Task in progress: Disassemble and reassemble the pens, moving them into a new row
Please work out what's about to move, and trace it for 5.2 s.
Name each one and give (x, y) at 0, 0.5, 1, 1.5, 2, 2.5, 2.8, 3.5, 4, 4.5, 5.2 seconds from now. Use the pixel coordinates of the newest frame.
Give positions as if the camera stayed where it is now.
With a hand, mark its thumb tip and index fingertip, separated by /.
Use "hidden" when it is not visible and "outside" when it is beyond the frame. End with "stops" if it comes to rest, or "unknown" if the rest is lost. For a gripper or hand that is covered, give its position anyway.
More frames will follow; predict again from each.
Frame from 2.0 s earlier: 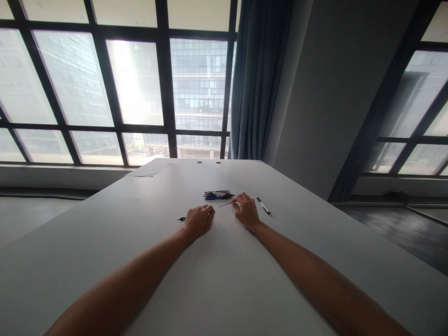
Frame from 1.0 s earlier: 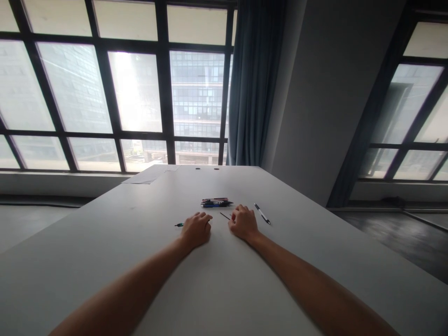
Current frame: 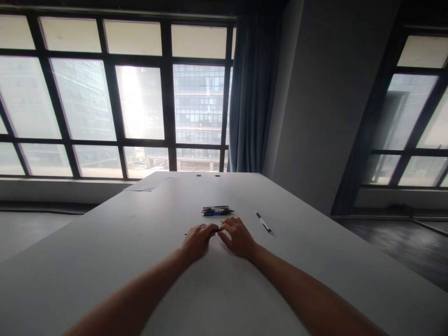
green pen: (204, 231) (208, 228) (210, 228) (212, 228) (209, 230) (208, 229) (207, 227) (198, 226) (200, 225) (200, 228) (193, 226)
left hand: (214, 233)/(219, 230) (214, 230)/(216, 228) (214, 231)/(216, 227) (214, 231)/(214, 225) (215, 232)/(217, 229) (213, 228)/(212, 230) (213, 228)/(212, 229) (199, 228)/(205, 225) (201, 231)/(210, 219) (210, 231)/(212, 229) (207, 223)/(206, 223)
right hand: (220, 232)/(220, 232) (223, 226)/(221, 227) (224, 226)/(222, 227) (227, 225)/(224, 225) (223, 229)/(220, 229) (221, 233)/(218, 231) (223, 230)/(220, 229) (242, 217)/(238, 217) (239, 219)/(238, 220) (233, 228)/(233, 231) (232, 223)/(230, 225)

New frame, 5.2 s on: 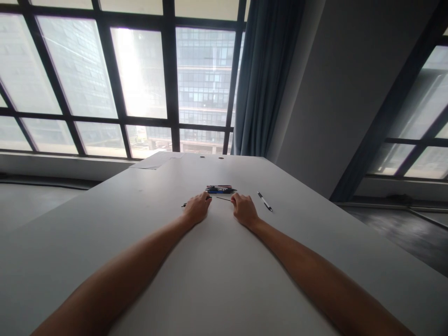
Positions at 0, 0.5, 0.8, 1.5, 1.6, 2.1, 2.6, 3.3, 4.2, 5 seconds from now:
green pen: (197, 201) (196, 201) (199, 200) (203, 194) (203, 194) (205, 200) stops
left hand: (211, 199)/(209, 199) (211, 200)/(209, 199) (210, 202)/(212, 200) (211, 197)/(211, 186) (211, 197)/(209, 186) (216, 203)/(218, 201) (215, 203)/(215, 203) stops
right hand: (234, 200)/(232, 201) (233, 201)/(231, 202) (233, 200)/(229, 201) (243, 194)/(240, 194) (239, 198)/(238, 197) (235, 201)/(233, 202) (228, 202)/(227, 204) (227, 203)/(226, 204) (231, 200)/(227, 194) (242, 201)/(239, 202)

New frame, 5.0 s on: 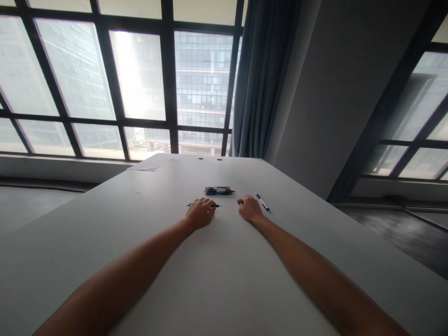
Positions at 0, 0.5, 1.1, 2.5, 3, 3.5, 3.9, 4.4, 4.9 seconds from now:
right hand: (241, 204)/(237, 204) (228, 206)/(225, 205) (223, 206)/(221, 207) (222, 207)/(222, 209) stops

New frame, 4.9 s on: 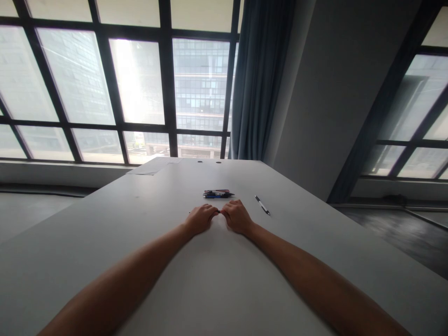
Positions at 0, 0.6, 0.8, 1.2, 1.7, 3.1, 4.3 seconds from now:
green pen: (206, 212) (223, 207) (229, 206) (235, 208) (235, 208) (235, 210) (241, 205)
right hand: (221, 210)/(222, 215) (221, 213)/(212, 204) (218, 215)/(219, 208) (218, 216)/(228, 216) (218, 216)/(228, 216) (227, 203)/(229, 209) (228, 211)/(230, 212)

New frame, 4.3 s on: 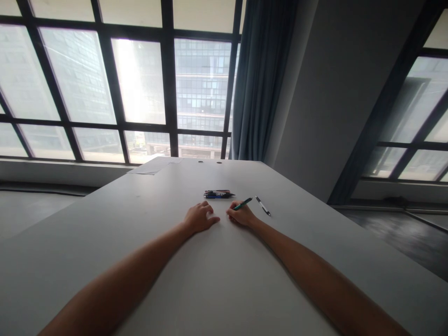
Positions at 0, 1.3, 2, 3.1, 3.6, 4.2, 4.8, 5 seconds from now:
green pen: (242, 205) (228, 210) (243, 196) (269, 205) stops
black and white pen: hidden hidden hidden (220, 193) (220, 193) (220, 193) (222, 205) (223, 205)
left hand: (219, 218)/(213, 214) (225, 226)/(230, 215) (224, 223)/(229, 210) (220, 217)/(217, 221) (220, 217)/(217, 221) (219, 214)/(220, 211) (212, 209)/(213, 207) (212, 209)/(214, 207)
right hand: (228, 211)/(230, 212) (227, 206)/(227, 193) (242, 190)/(245, 180) (264, 198)/(263, 198) (236, 198)/(234, 193) (231, 197)/(228, 195) (231, 205)/(227, 203) (232, 205)/(227, 203)

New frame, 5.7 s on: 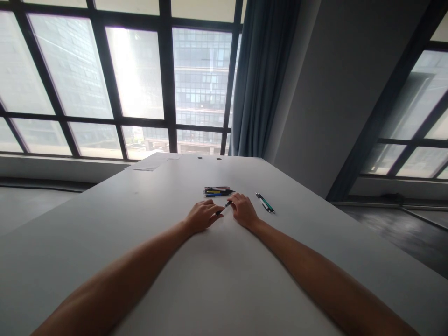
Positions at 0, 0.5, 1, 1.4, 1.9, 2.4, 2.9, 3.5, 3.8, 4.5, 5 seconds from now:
black and white pen: (225, 208) (227, 208) (217, 205) (208, 206) stops
left hand: (223, 215)/(224, 209) (226, 226)/(230, 212) (218, 211)/(222, 204) (218, 210)/(218, 207) (217, 209)/(215, 209) stops
right hand: (233, 203)/(227, 201) (232, 202)/(229, 193) (220, 208)/(222, 206) (224, 204)/(223, 210) (220, 207)/(223, 212) (221, 208)/(224, 212) (224, 203)/(225, 212) (223, 205)/(223, 210) (222, 205)/(222, 210) (222, 207)/(222, 208) (227, 207)/(227, 205)

